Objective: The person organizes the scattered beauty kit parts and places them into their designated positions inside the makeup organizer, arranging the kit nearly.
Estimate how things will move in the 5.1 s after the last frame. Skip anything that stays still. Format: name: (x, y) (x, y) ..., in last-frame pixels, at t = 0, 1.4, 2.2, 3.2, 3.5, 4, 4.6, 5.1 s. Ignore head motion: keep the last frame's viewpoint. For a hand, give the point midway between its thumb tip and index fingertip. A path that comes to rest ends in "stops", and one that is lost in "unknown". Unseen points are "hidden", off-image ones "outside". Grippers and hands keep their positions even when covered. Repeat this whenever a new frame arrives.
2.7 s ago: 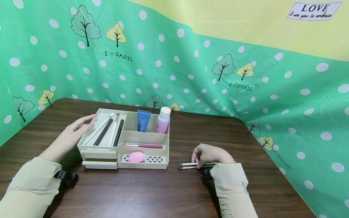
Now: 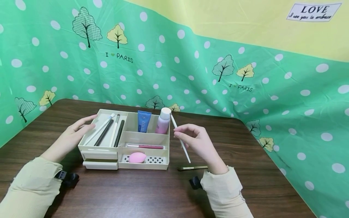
white makeup brush: (181, 139) (139, 131) (115, 123) (113, 128) (112, 129) (110, 132) stops
right hand: (180, 133) (141, 123) (118, 116) (114, 120) (113, 121) (113, 122) (121, 122) (139, 129)

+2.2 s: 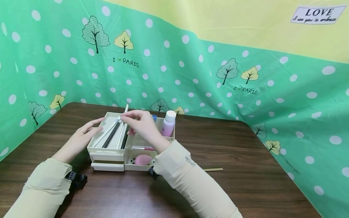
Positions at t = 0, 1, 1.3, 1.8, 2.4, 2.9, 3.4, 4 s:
white makeup brush: (122, 125) (119, 130) (118, 131) (117, 134) stops
right hand: (125, 118) (121, 122) (120, 123) (120, 124) (127, 125) (145, 131) (162, 134) (173, 132)

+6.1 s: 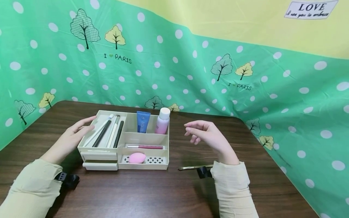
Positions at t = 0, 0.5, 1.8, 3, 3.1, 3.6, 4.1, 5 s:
gold makeup brush: (197, 167) (197, 167) (198, 167) (195, 157) (194, 155) (189, 148) (184, 144) (178, 135)
right hand: (191, 129) (191, 138) (197, 170) (193, 158) (191, 154) (186, 143) (182, 137) (180, 127)

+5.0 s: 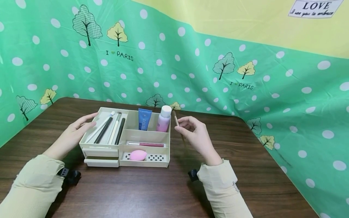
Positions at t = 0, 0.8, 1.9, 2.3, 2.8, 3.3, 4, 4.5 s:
gold makeup brush: (181, 133) (180, 130) (161, 128) (144, 128) (128, 127) (117, 124) (112, 127) (108, 129)
right hand: (181, 125) (184, 119) (164, 115) (147, 115) (131, 114) (122, 113) (116, 115) (116, 117)

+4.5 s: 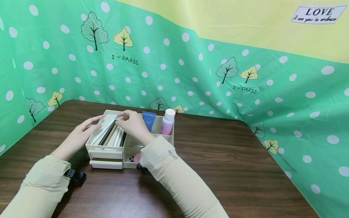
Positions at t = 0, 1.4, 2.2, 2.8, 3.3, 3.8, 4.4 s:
right hand: (121, 120) (149, 117) (186, 122) (205, 121) (220, 117) (226, 116) (231, 116)

